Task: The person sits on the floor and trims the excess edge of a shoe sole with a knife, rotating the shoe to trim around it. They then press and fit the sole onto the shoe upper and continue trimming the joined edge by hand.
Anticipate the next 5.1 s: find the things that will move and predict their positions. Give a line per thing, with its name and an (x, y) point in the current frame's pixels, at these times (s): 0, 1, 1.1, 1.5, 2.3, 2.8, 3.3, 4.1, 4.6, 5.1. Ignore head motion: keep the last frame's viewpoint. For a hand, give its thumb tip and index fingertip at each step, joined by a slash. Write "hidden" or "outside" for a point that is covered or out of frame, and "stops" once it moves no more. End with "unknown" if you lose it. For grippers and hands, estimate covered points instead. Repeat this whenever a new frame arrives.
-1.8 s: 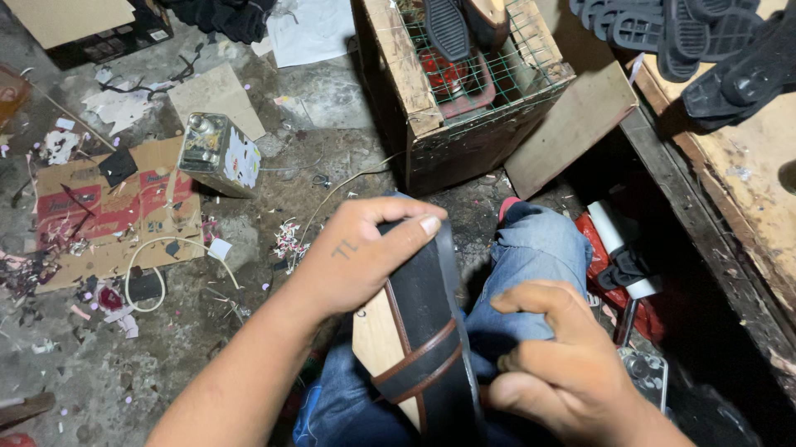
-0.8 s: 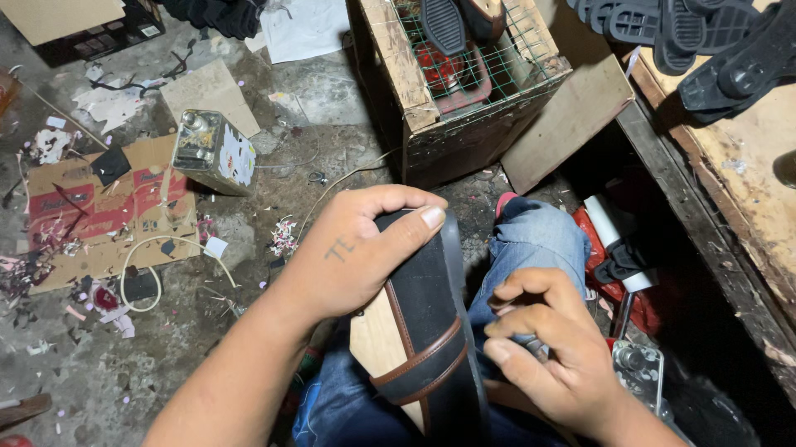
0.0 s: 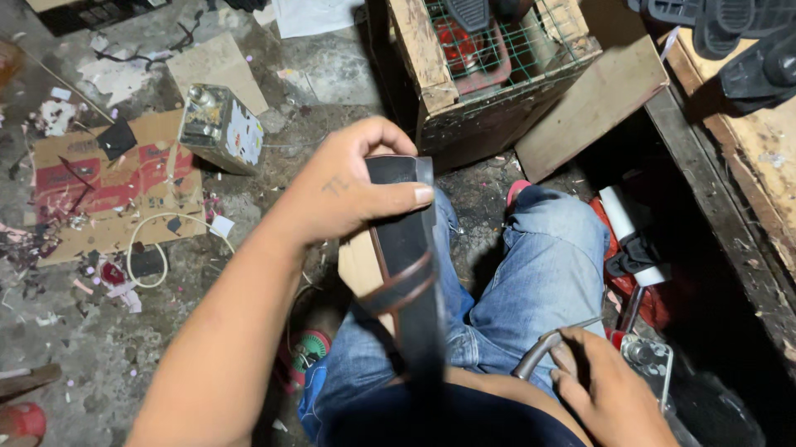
black strap shoe with ribbed sole on wooden last: (400, 267) (408, 275) (406, 275) (405, 272) (401, 267) (414, 269) (577, 279) (558, 249) (550, 260) (501, 292)
cobbler's hammer: (542, 354) (501, 293) (497, 295) (491, 297) (482, 281) (543, 346) hidden hidden hidden hidden
left hand: (424, 199)/(412, 163) (443, 216)/(432, 205) (443, 216)/(432, 204) (441, 216)/(427, 204) (436, 207)/(415, 195) (401, 157)/(397, 145) (471, 252)/(451, 215) (504, 356)/(511, 270) (499, 359)/(506, 284) (463, 265)/(518, 265)
right hand: (551, 375)/(566, 329) (455, 288)/(456, 256) (452, 287)/(452, 258) (446, 285)/(441, 253) (440, 274)/(436, 243) (549, 359)/(556, 307) (547, 350)/(560, 259) (584, 290)/(565, 222) (578, 301)/(558, 223) (562, 315)/(516, 252)

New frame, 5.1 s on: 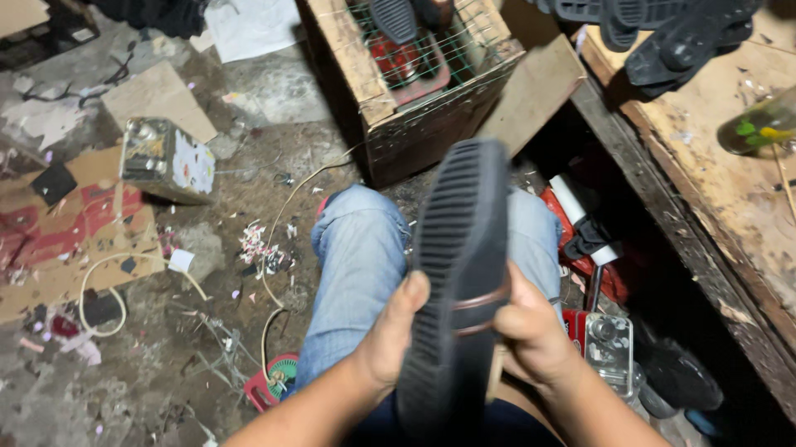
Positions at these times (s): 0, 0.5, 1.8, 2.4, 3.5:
black strap shoe with ribbed sole on wooden last: (458, 292) (446, 276) (439, 241) (425, 245) hidden
left hand: (415, 271)/(471, 263) (434, 260)/(418, 213) (479, 292)/(438, 173) (387, 249)/(403, 181) unknown
right hand: (515, 306)/(469, 250) (486, 257)/(440, 256) (472, 269)/(443, 275) (507, 259)/(458, 253) unknown

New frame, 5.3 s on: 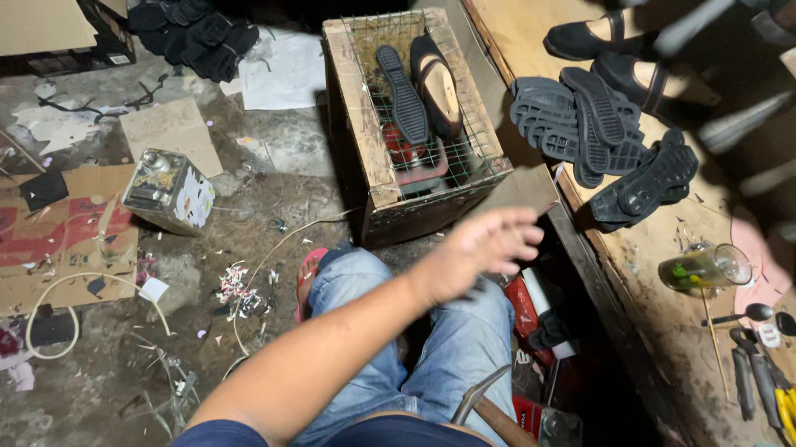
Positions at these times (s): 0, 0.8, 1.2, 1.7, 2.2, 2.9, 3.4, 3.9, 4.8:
black shoe upper with pink underside on last: hidden (343, 233) (345, 239) (427, 217) (530, 195) (369, 119) (381, 218) (384, 248) (385, 256)
black Mary Jane shoe on wooden last: (435, 87) (435, 87) (435, 87) (435, 87) (437, 72) (448, 60) (432, 61) (434, 68) (434, 68)
black ribbed rubber sole: (644, 183) (644, 183) (644, 183) (644, 183) (644, 183) (644, 183) (644, 183) (656, 170) (641, 135)
left hand: (501, 238)/(526, 225) (339, 237)/(339, 190) (346, 230)/(346, 194) (456, 300)/(467, 284) (478, 100)/(431, 77) (345, 131)/(385, 126) (346, 221)/(383, 223) (356, 240)/(383, 244) (358, 236)/(402, 258)

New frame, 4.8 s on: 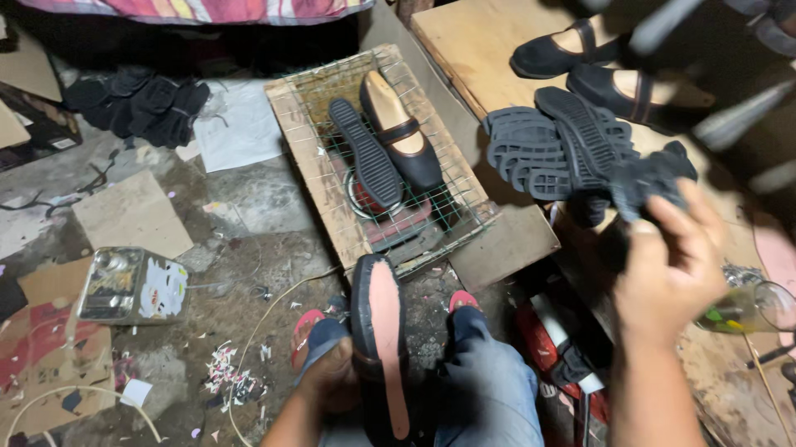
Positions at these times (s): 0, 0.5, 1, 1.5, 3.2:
black shoe upper with pink underside on last: (381, 348) (389, 342) (381, 342) (384, 345) (350, 345)
black ribbed rubber sole: (366, 153) (366, 153) (373, 158) (383, 134) (389, 303)
black ribbed rubber sole: (647, 184) (362, 83) (331, 143) (331, 143) (348, 154)
left hand: (346, 334)/(401, 342) (365, 333)/(403, 339) (352, 331)/(398, 338) (341, 334)/(400, 339) (300, 324)/(359, 300)
right hand: (644, 230)/(651, 209) (368, 131)/(356, 107) (372, 191)/(388, 174) (400, 160)/(403, 137) (364, 205)/(381, 175)

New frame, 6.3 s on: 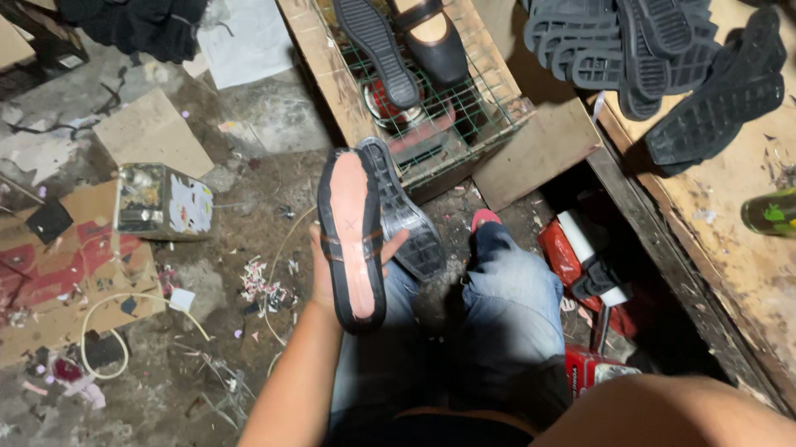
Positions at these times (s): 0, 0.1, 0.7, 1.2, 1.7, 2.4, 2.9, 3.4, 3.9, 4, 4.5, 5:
black shoe upper with pink underside on last: (352, 238) (352, 240) (355, 238) (342, 263) (343, 271) (352, 271) (338, 281) (340, 281) (342, 283) (341, 282) (345, 248) (335, 241)
black ribbed rubber sole: (402, 211) (402, 211) (404, 209) (514, 308) (542, 266) (408, 301) (372, 295) (370, 294) (371, 293) (369, 290) (351, 226) (336, 224)
left hand: (305, 221)/(371, 207) (308, 217)/(374, 205) (305, 234)/(373, 217) (301, 276)/(334, 233) (340, 259)/(330, 190) (334, 263)/(352, 200) (351, 293)/(344, 209) (352, 287)/(345, 212) (343, 273)/(348, 213) (345, 269)/(349, 215) (303, 169)/(305, 157) (283, 169)/(290, 165)

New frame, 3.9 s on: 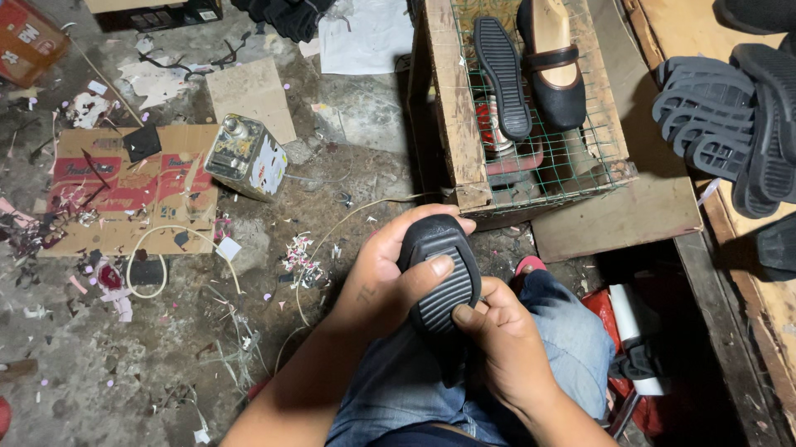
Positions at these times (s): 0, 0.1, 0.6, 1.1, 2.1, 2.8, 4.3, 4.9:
black shoe upper with pink underside on last: (430, 273) (429, 272) (425, 244) (413, 234) (400, 239) (397, 351) (418, 347) (426, 358)
black ribbed rubber sole: (444, 292) (443, 289) (437, 225) (419, 220) (405, 227) (418, 373) (434, 374) (428, 389)
left hand: (440, 263)/(452, 212) (442, 261)/(453, 214) (414, 161)/(417, 150) (391, 155)/(397, 154) (402, 207)/(389, 192) (360, 322)/(381, 337) (421, 288)/(446, 281) (453, 367)/(460, 316)
right hand: (461, 311)/(458, 296) (460, 310)/(457, 295) (465, 309)/(473, 246) (441, 297)/(455, 248) (430, 305)/(446, 244) (473, 321)/(467, 300) (462, 353)/(466, 321) (456, 364)/(475, 334)

